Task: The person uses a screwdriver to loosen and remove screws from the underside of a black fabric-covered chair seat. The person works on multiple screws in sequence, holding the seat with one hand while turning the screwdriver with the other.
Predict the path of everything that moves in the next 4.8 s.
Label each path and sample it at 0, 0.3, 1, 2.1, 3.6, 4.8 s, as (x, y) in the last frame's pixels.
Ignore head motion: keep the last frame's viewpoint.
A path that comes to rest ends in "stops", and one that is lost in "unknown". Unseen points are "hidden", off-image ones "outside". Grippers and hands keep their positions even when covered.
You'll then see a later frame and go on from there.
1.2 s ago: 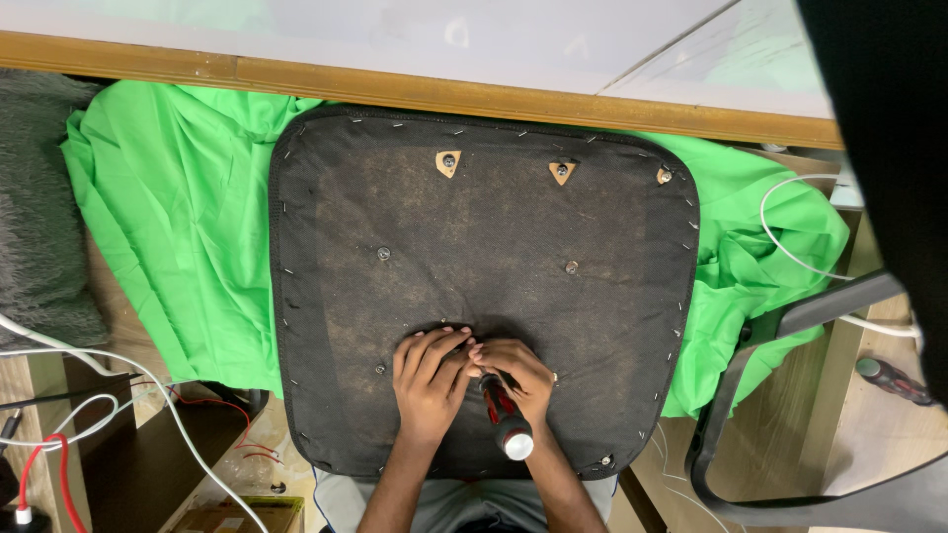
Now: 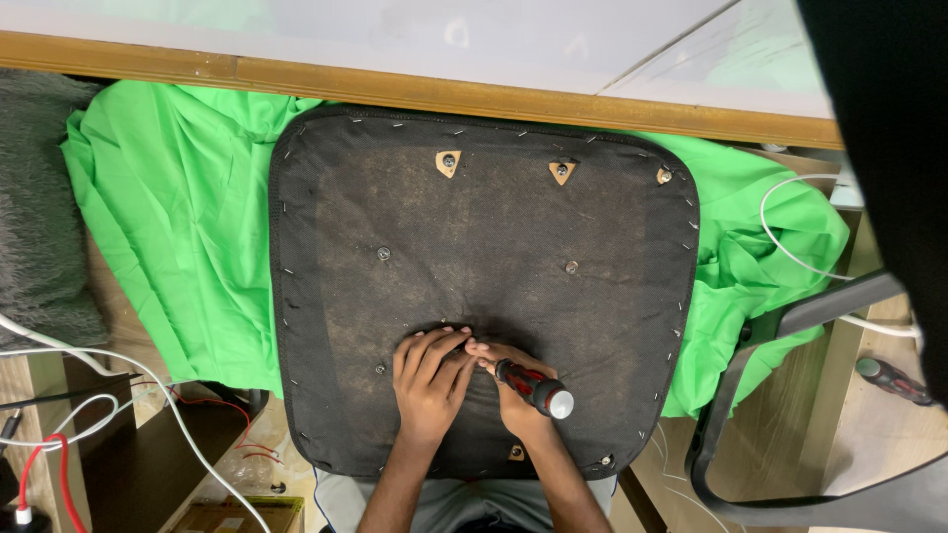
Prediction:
red and black screwdriver with silver cap: (524, 383) (524, 402) (518, 406) (520, 398) (524, 376) (527, 356)

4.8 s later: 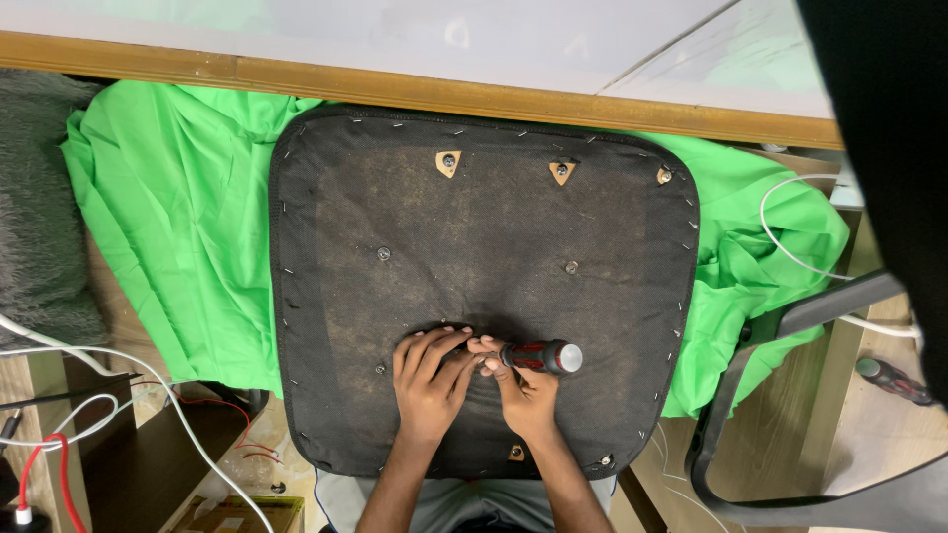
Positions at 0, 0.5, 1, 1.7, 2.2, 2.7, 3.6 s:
red and black screwdriver with silver cap: (527, 355) (533, 358) (524, 370) (534, 379) (527, 382) (523, 372) (532, 373)

